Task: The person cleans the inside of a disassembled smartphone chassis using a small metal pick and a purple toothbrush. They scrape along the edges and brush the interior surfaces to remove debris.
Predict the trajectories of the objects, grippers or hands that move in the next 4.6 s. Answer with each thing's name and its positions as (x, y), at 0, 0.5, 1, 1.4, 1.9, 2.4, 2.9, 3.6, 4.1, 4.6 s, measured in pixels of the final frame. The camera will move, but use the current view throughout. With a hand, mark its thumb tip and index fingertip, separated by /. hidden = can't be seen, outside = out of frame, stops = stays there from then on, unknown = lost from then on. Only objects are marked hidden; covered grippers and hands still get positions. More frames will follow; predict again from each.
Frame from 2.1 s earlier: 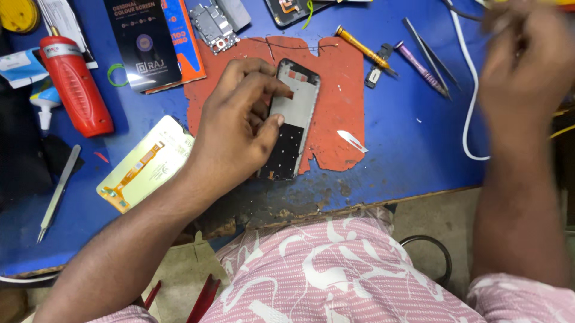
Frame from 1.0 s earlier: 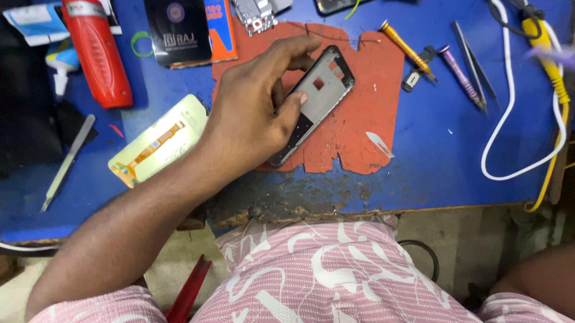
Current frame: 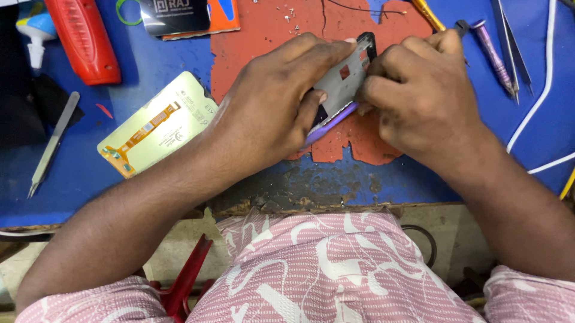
gray and black smartphone chassis: (332, 92) (329, 92) (328, 95) (341, 88) (346, 71) (353, 79) (356, 94) (343, 68) (352, 73) (351, 78)
purple toothbrush: (356, 105) (366, 106) (461, 63) (416, 32) (496, 72) (441, 63) (374, 108) (449, 69) (503, 90) (431, 79)
left hand: (319, 94)/(351, 42) (315, 95)/(342, 46) (314, 94)/(341, 41) (320, 84)/(339, 2) (325, 76)/outside (326, 99)/outside (330, 109)/outside (321, 90)/(352, 0) (314, 94)/(342, 1) (319, 97)/(351, 5)
right hand: (386, 91)/(379, 99) (384, 97)/(378, 103) (489, 52)/(480, 54) (445, 57)/(460, 50) (507, 96)/(526, 100) (443, 75)/(470, 84) (380, 114)/(404, 114) (452, 79)/(475, 85) (514, 121)/(526, 120) (427, 97)/(449, 106)

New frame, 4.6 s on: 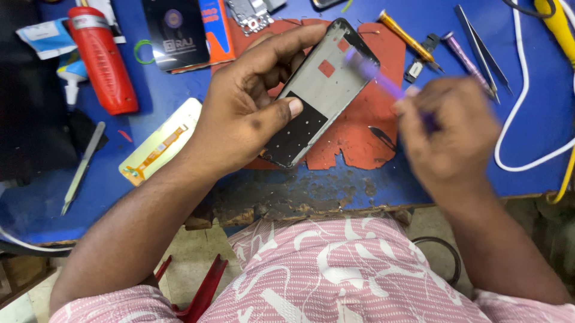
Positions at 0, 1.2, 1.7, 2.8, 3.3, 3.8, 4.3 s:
gray and black smartphone chassis: (319, 95) (322, 101) (328, 97) (291, 65) (266, 52) (292, 81) (297, 80)
purple toothbrush: (397, 92) (406, 106) (393, 61) (382, 141) (438, 118) (428, 105) (415, 109)
small metal scalpel blade: (383, 138) (383, 138) (383, 138) (383, 138) (383, 138) (383, 138) (375, 128)
left hand: (294, 113)/(311, 38) (290, 132)/(325, 47) (290, 129)/(321, 38) (270, 104)/(269, 21) (255, 81)/(251, 22) (284, 97)/(300, 45) (299, 95)/(309, 50)
right hand: (396, 109)/(416, 115) (403, 102)/(425, 113) (416, 88)/(430, 89) (391, 144)/(403, 144) (443, 126)/(457, 116) (423, 122)/(433, 114) (378, 132)/(385, 125)

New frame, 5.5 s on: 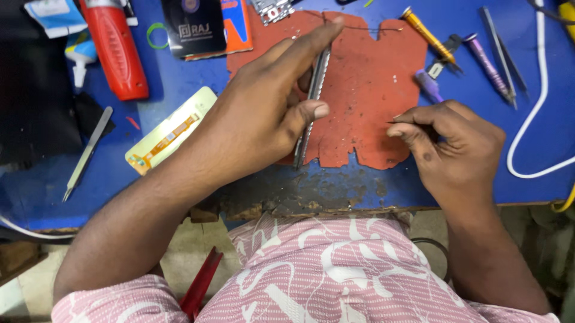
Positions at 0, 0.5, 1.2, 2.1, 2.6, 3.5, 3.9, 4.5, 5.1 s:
gray and black smartphone chassis: (314, 97) (307, 102) (313, 109) (315, 107) stops
small metal scalpel blade: (395, 124) (368, 124) (352, 132) (337, 140) (358, 122) (357, 122) (355, 128) stops
left hand: (320, 113)/(332, 24) (319, 114)/(316, 26) (321, 115)/(318, 29) (324, 118)/(320, 31) (321, 121)/(319, 35) (322, 120)/(322, 31) stops
right hand: (395, 119)/(400, 115) (371, 131)/(369, 124) (332, 131)/(339, 125) (332, 139)/(334, 130) (331, 117)/(343, 114) (331, 117)/(343, 112) (332, 120)/(339, 112) (338, 123)/(345, 118) (334, 128)/(339, 119)

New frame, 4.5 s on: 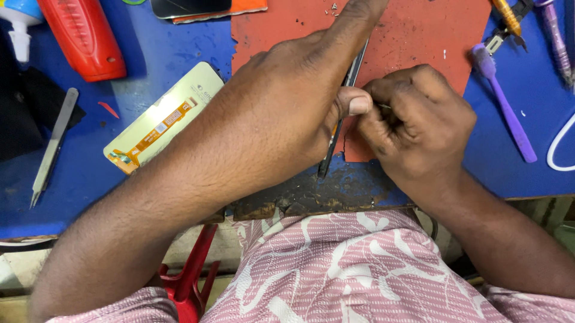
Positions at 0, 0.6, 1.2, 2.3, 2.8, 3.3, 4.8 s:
small metal scalpel blade: (378, 105) (377, 106) (376, 108) (347, 118) (346, 119) (351, 114) (342, 136)
right hand: (362, 103)/(373, 97) (357, 109)/(366, 99) (361, 104)/(369, 96) (351, 118)/(359, 108) (352, 121)/(359, 109) (355, 120)/(362, 110) (343, 136)/(354, 129)

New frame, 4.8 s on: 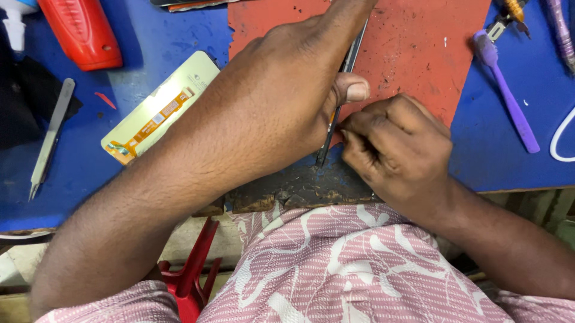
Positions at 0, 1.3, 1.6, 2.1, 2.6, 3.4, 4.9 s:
small metal scalpel blade: (341, 130) (339, 128) (340, 125) (338, 127) (336, 130) (331, 141) (333, 130)
left hand: (352, 89)/outside (357, 86)/outside (364, 86)/outside (358, 85)/outside (356, 85)/outside (351, 88)/outside (346, 90)/outside
right hand: (343, 130)/(354, 123) (344, 131)/(351, 125) (345, 128)/(352, 122) (343, 127)/(350, 123) (340, 131)/(346, 125) (339, 144)/(344, 137) (338, 127)/(342, 118)

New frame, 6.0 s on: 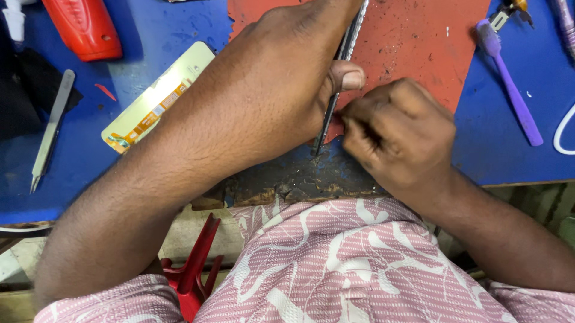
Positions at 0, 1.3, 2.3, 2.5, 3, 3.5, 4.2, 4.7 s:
gray and black smartphone chassis: (343, 61) (341, 60) (360, 60) (356, 62) (373, 84) (336, 70) (303, 66) (318, 85)
purple toothbrush: (509, 83) (509, 83) (506, 88) (514, 97) (453, 92) (477, 43) (537, 60) (521, 35)
small metal scalpel blade: (341, 116) (392, 110) (429, 128) stops
left hand: (362, 74)/outside (322, 48)/outside (343, 85)/(334, 30) (341, 92)/(332, 36) (377, 101)/(363, 13) (339, 93)/outside (292, 84)/outside (310, 96)/(288, 13)
right hand: (350, 120)/(355, 109) (408, 118)/(413, 108) (524, 112)/(553, 90) (509, 104)/(533, 91) (462, 107)/(498, 97) (475, 57)/(511, 64) (540, 84)/(564, 92) (514, 50)/(542, 65)

